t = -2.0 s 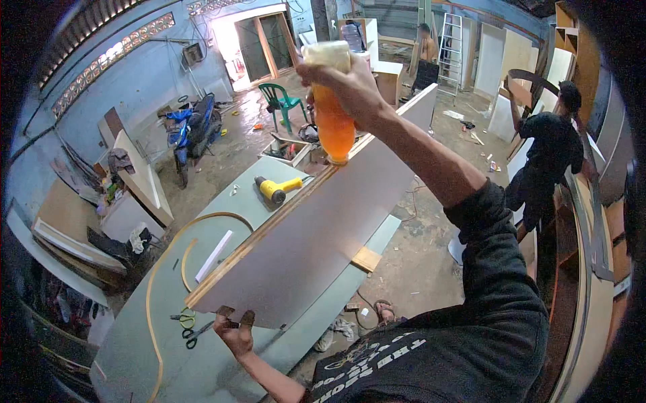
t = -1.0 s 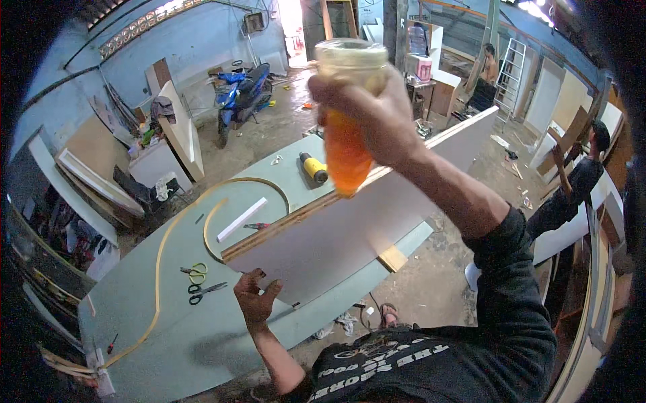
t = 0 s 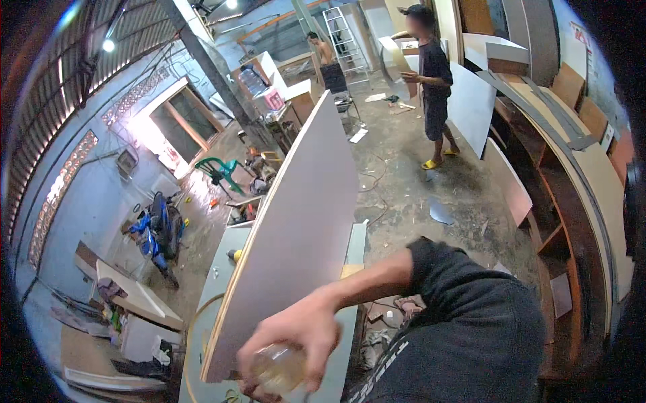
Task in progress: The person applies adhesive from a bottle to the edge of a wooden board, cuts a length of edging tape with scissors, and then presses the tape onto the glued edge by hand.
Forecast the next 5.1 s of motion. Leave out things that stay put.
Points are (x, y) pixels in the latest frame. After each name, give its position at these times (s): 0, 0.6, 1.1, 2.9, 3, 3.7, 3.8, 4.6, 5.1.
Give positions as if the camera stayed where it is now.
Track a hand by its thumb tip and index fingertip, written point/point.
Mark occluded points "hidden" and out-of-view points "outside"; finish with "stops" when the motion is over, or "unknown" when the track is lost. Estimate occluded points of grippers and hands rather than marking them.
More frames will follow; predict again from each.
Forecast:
plastic bottle of orange adhesive: (278, 371) (457, 302) (444, 296) stops
large laminated wooden board: (298, 227) (298, 243) (295, 244) (297, 245) (297, 246) (297, 245) (296, 246) (296, 244) (301, 248)
left hand: (257, 370)/(258, 379) (257, 378)/(239, 380) (258, 378)/(242, 378) (261, 378)/(243, 379) (261, 378)/(242, 379) (257, 381)/(242, 381) (259, 381)/(242, 382) (263, 376)/(240, 378) (265, 377)/(247, 373)
right hand: (319, 392)/(253, 386) (451, 309)/(453, 304) (427, 296)/(435, 289) (431, 304)/(435, 295) (432, 303)/(437, 295) stops

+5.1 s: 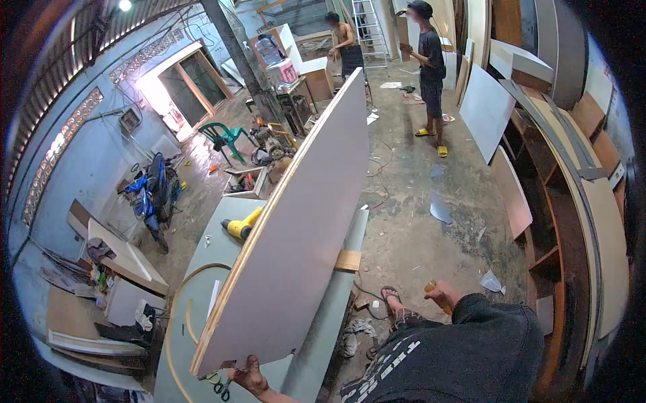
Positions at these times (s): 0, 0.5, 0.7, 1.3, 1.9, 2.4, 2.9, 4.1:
plastic bottle of orange adhesive: (438, 296) (440, 289) (441, 281) (374, 162) (276, 100) (287, 91) (271, 104) (130, 328)
large laminated wooden board: (301, 227) (293, 231) (282, 241) (286, 240) (284, 242) (286, 241) (281, 257) (273, 288)
left hand: (249, 358)/(230, 351) (246, 352)/(235, 353) (248, 353)/(242, 355) (253, 352)/(233, 351) (253, 355)/(236, 358) (254, 354)/(236, 358) (257, 352)/(248, 353) (261, 348)/(248, 342)
right hand: (424, 297)/(432, 292) (426, 288)/(434, 281) (424, 276)/(431, 268) (365, 134)/(362, 133) (246, 77)/(255, 71) (253, 71)/(265, 59) (234, 85)/(248, 81) (96, 342)/(94, 313)

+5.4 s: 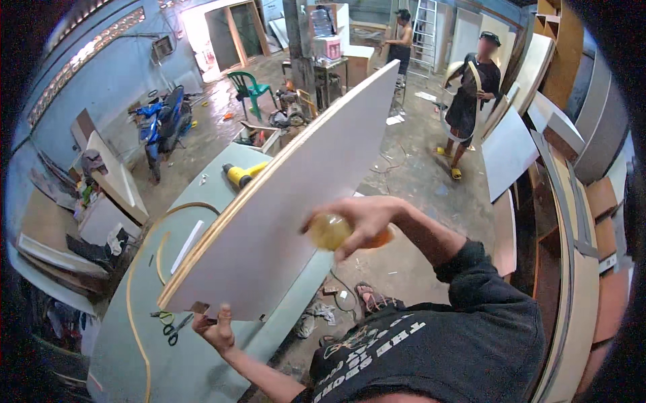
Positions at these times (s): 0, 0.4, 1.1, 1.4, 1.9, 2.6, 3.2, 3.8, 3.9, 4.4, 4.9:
plastic bottle of orange adhesive: (348, 233) (414, 226) (396, 46) (377, 42) (377, 43) (414, 106) (408, 185) (389, 285) (387, 292) (386, 296) (372, 358)
large laminated wooden board: (288, 207) (290, 196) (281, 202) (285, 202) (292, 196) (282, 207) (268, 214) (241, 236) (243, 238) (249, 249) (227, 252)
left hand: (222, 308)/(203, 303) (200, 326)/(187, 328) (175, 344)/(174, 350) (178, 341)/(174, 344) (191, 330)/(193, 346) (181, 348)/(169, 348) (221, 300)/(208, 296) (240, 296)/(228, 288) (241, 295)/(229, 287) (241, 298)/(224, 280) (234, 295)/(224, 283)
right hand: (340, 263)/(311, 235) (396, 223)/(400, 217) (406, 19)/(409, 17) (380, 16)/(383, 15) (378, 18)/(380, 17) (406, 93)/(407, 94) (421, 250)/(424, 251) (377, 276)/(383, 280) (377, 281)/(383, 287) (377, 290)/(383, 290) (384, 356)/(391, 358)

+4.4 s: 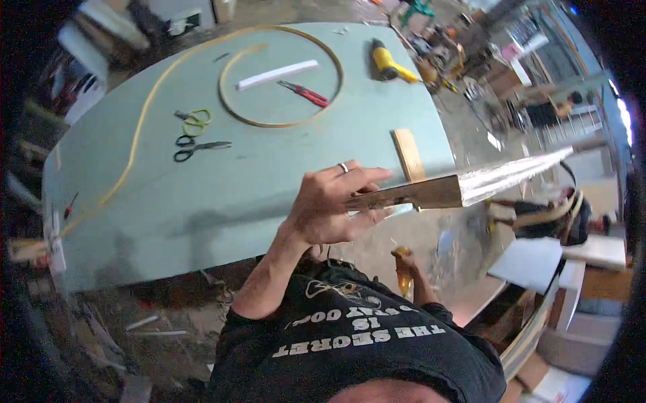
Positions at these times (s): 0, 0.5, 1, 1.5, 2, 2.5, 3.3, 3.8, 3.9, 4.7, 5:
plastic bottle of orange adhesive: (404, 270) (357, 312) (336, 337) (278, 256) hidden hidden hidden (302, 192) stops
large laminated wooden board: (459, 187) (450, 172) (436, 172) (449, 171) (458, 161) (437, 152) (413, 158) (443, 164) (439, 158) (446, 149) (430, 148)
left hand: (383, 210)/(387, 177) (383, 203)/(383, 181) (378, 197)/(376, 178) (389, 198)/(381, 185) (389, 197)/(374, 186) (388, 189)/(371, 178) (380, 185)/(362, 171) (364, 185)/(360, 165) (358, 178)/(350, 163) (265, 170)/(239, 126) (270, 173)/(240, 132)
right hand: (393, 254)/(395, 258) (353, 311)/(354, 315) (339, 324)/(350, 322) (278, 257)/(280, 233) (263, 228)/(261, 210) (271, 206)/(271, 191) (263, 255)/(263, 244) (348, 254)/(351, 248) (371, 244)/(374, 239) (497, 181)/(494, 179) (482, 187)/(471, 188)

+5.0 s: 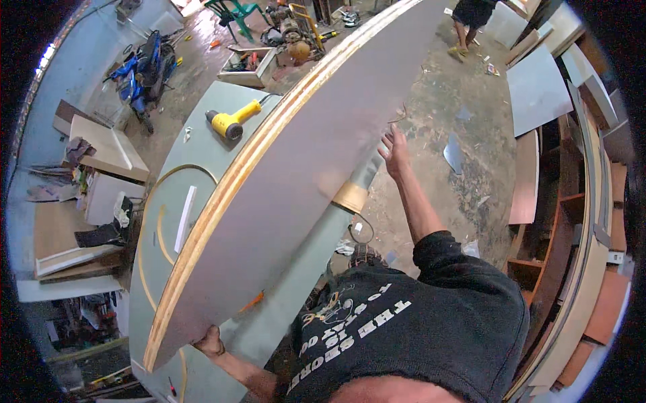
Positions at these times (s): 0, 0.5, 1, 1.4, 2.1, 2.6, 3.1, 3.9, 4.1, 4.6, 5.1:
large laminated wooden board: (288, 181) (309, 170) (337, 154) (361, 205) (444, 212) (451, 210) (435, 232) (438, 259) (428, 315) outside outside
left hand: (211, 320)/(182, 312) (207, 312)/(187, 309) (208, 313)/(197, 316) (222, 318)/(219, 326) (302, 372)/(285, 364) (370, 353)/(356, 339) (430, 371)/(413, 359) (440, 369)/(424, 368) (434, 401)/(418, 401) outside outside
right hand: (394, 124)/(393, 127) (427, 72)/(435, 65) (462, 31)/(470, 34) (496, 61)/(477, 57) (522, 104)/(493, 90) (525, 118)/(501, 109) (510, 121)/(501, 124) (515, 130)/(499, 127) (515, 170)/(495, 167) (458, 331)/(440, 329) (381, 387)/(367, 382)

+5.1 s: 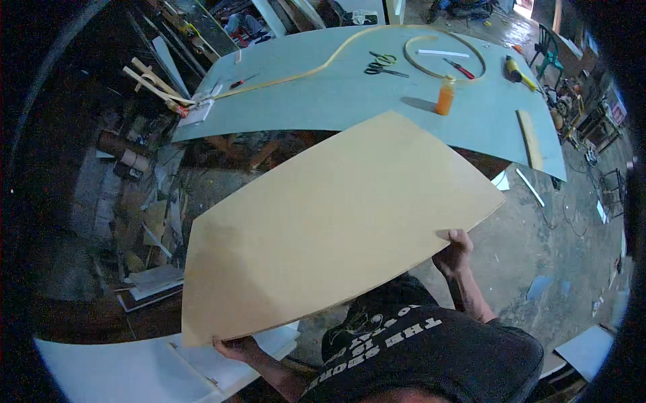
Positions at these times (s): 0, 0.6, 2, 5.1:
large laminated wooden board: (333, 222) (298, 158) (336, 175) (338, 129)
long tan edging tape strip: (348, 40) (348, 40) (348, 40) (327, 56)
left hand: (215, 337)/(213, 322) (189, 217)/(194, 209) (212, 192)/(230, 187) (304, 72)/(306, 69)
right hand: (452, 230)/(442, 219) (400, 176)/(399, 163) (337, 222)/(339, 207) (447, 117)/(457, 115)

